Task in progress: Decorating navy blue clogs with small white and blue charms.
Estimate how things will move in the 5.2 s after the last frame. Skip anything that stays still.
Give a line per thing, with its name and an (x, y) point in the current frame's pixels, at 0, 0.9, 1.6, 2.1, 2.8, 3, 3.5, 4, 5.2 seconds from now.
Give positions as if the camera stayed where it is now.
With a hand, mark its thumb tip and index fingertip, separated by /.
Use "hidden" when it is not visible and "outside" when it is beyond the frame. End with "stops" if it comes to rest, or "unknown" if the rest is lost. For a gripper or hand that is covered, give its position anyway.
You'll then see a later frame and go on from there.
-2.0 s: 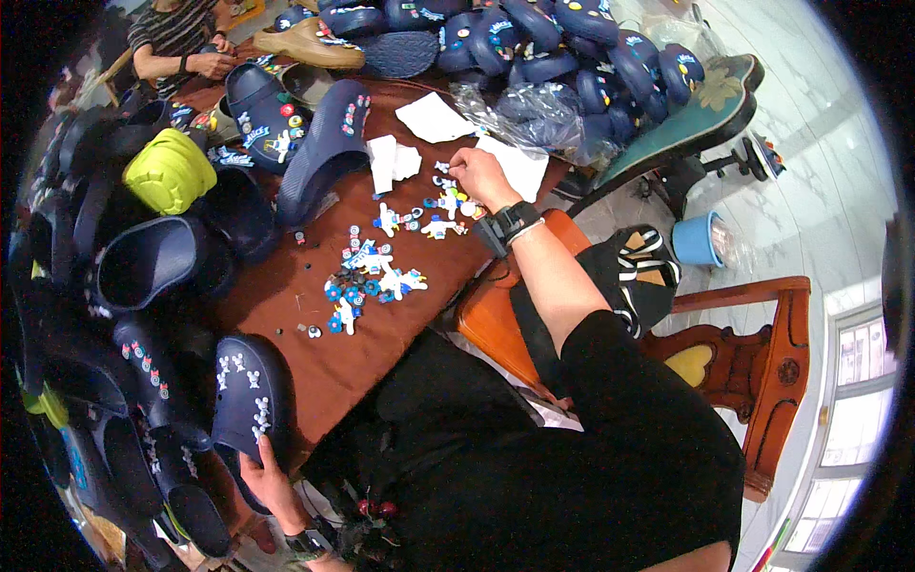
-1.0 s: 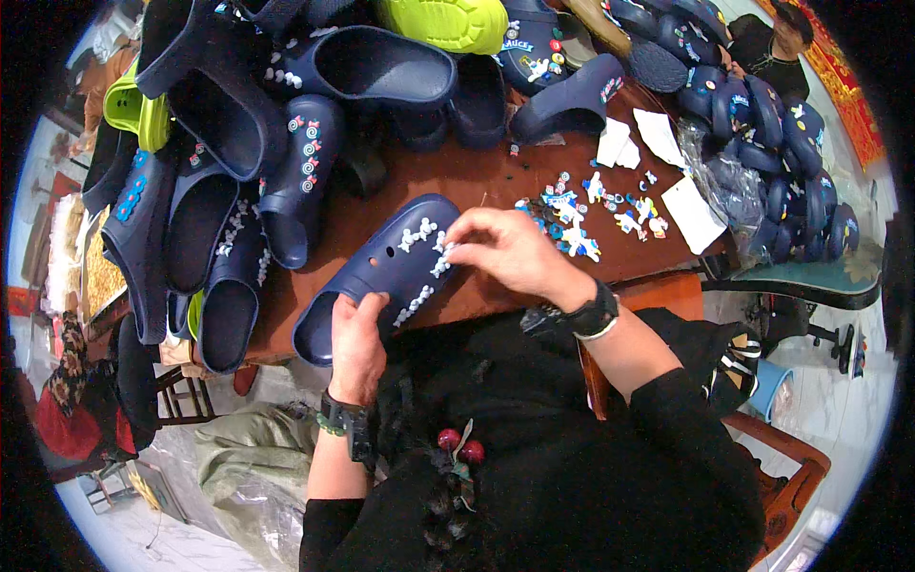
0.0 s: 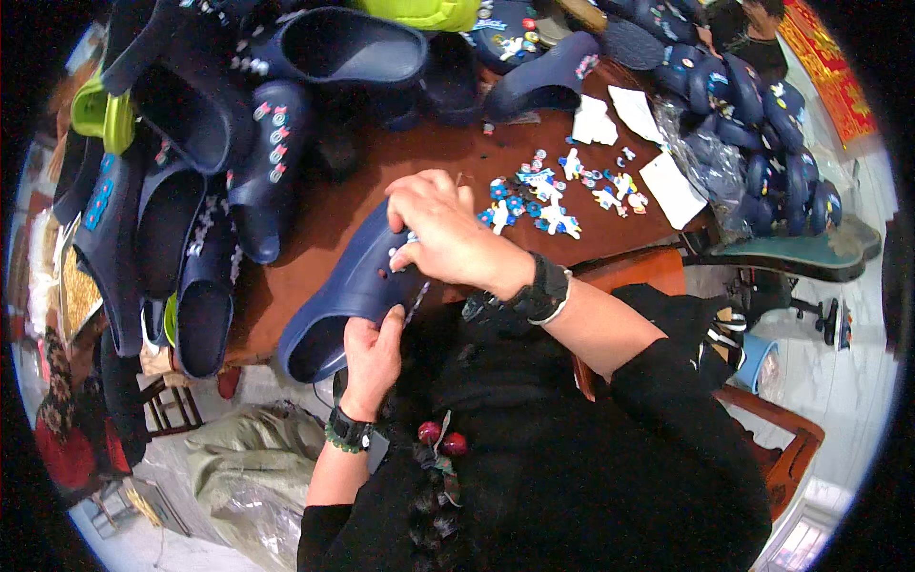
navy clog with white charms: (357, 292) (385, 277) (373, 283) (356, 298) (355, 298) (351, 300) (356, 296) (363, 297) (368, 288)
small white charm: hidden (619, 150) (440, 225) (372, 291) (366, 284) (368, 285) (379, 276) (402, 277) (410, 283)
left hand: (400, 311)/(387, 275) (348, 294)/(354, 278) (358, 299)/(358, 280) (367, 307)/(364, 283) (379, 305)/(374, 281) (380, 305)/(376, 282) (384, 301)/(380, 280) (404, 299)/(402, 280) (406, 301)/(403, 280)
right hand: (400, 264)/(400, 226) (612, 153)/(623, 150) (449, 231)/(429, 217) (379, 287)/(379, 274) (371, 285)/(379, 271) (371, 287)/(376, 275) (384, 279)/(390, 265) (411, 282)/(414, 267) (416, 282)/(403, 238)

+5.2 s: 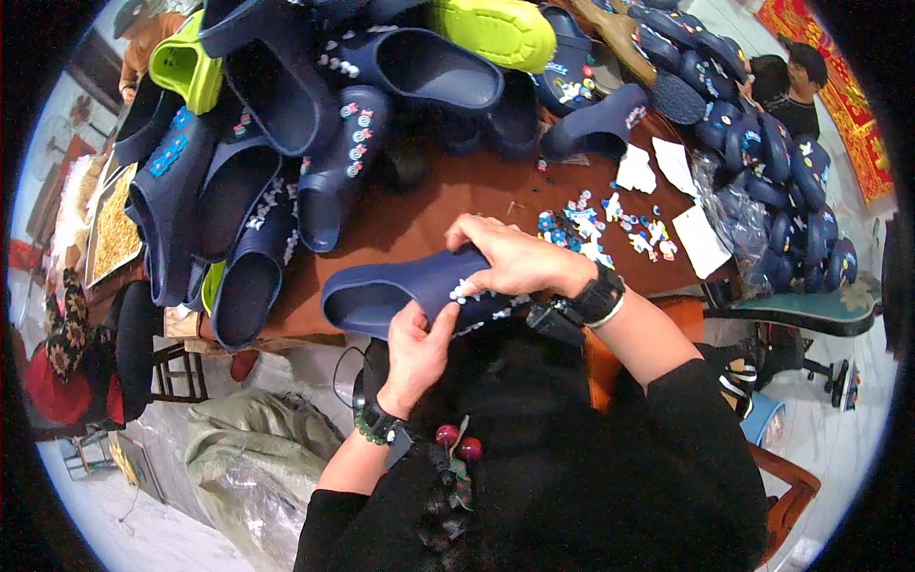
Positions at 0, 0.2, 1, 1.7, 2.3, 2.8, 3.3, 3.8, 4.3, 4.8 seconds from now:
navy clog with white charms: (420, 290) (428, 289) (421, 281) (423, 287) (443, 275) (451, 261) (444, 265) (430, 250) (397, 139) outside
small white charm: (460, 292) (448, 283) (446, 274) (447, 272) (447, 272) (447, 272) (447, 272) (447, 272) (447, 272) hidden
left hand: (454, 308)/(454, 288) (442, 298)/(444, 281) (424, 289)/(437, 282) (426, 291)/(436, 281) (424, 278)/(437, 270) (395, 265)/(401, 258) (390, 328)/(383, 306) (400, 324)/(393, 315) (375, 268)/(366, 257) outside
right hand: (466, 292)/(460, 250) (458, 255)/(447, 227) (454, 288)/(460, 271) (470, 286)/(487, 262) (536, 260)/(546, 236) (624, 524)/(615, 550) (559, 499)/(556, 472) (524, 370)/(513, 350) (517, 298)/(512, 287) (507, 284)/(505, 273)

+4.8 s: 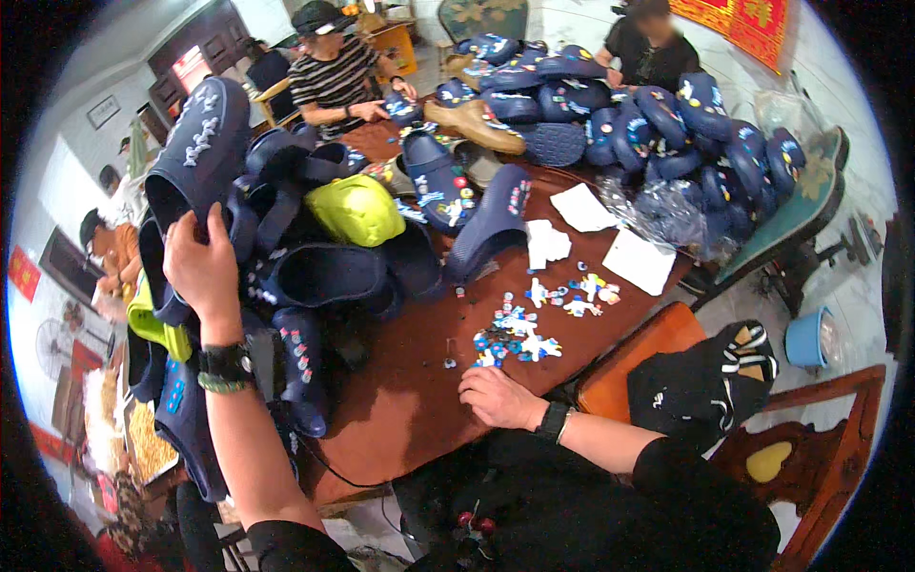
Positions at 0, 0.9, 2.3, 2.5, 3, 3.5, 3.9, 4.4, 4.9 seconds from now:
navy clog with white charms: (197, 154) (241, 189) stops
left hand: (216, 210)/(199, 220) (306, 232)/(288, 206) (462, 284)/(445, 239) (441, 321)/(422, 273) (428, 344)/(401, 312) (434, 349)/(409, 322) (433, 335)/(410, 307) (443, 341)/(417, 316) (453, 341)/(425, 315)
right hand: (475, 406)/(467, 399) (470, 412)/(462, 404) (460, 415)/(454, 403) (463, 417)/(455, 407) (477, 409)/(473, 404) (658, 218)/(655, 211) (682, 234)/(676, 231) (722, 194)/(719, 192) (334, 152)/(340, 169)

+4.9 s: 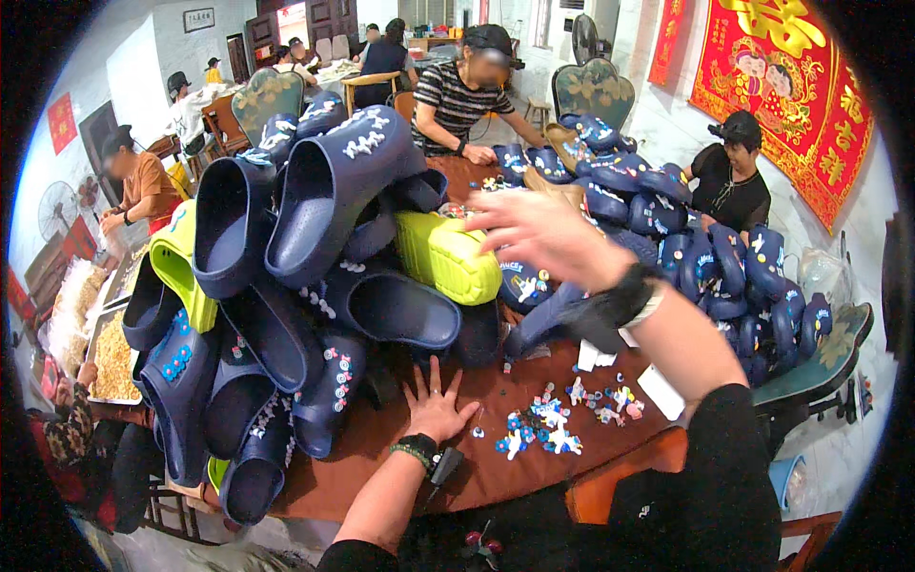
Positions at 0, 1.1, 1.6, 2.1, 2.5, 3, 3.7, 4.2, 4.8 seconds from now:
navy clog with white charms: (340, 189) (658, 239) (661, 256) (593, 244) (495, 205) (374, 177) (365, 194) (385, 208) (385, 208)
right hand: (488, 198)/(469, 211) (655, 289)/(619, 266) (664, 304)/(630, 287) (630, 297)/(617, 302) (546, 275)/(549, 232) (418, 221)/(435, 178) (404, 236)/(423, 195) (729, 250)/(735, 258) (771, 269)/(765, 290)

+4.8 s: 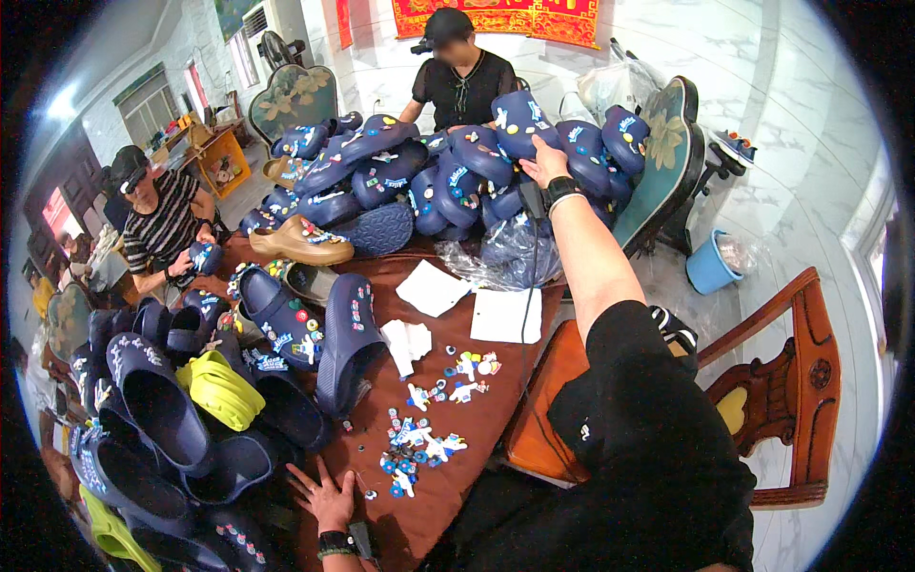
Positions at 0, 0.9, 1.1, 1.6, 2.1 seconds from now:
navy clog with colorful space charms: (523, 126) (522, 129) (516, 136) (521, 139) (416, 278)
right hand: (531, 132)/(543, 151) (553, 140)/(547, 151) (550, 144)/(547, 160) (542, 151)/(557, 168) (517, 263)/(499, 248)

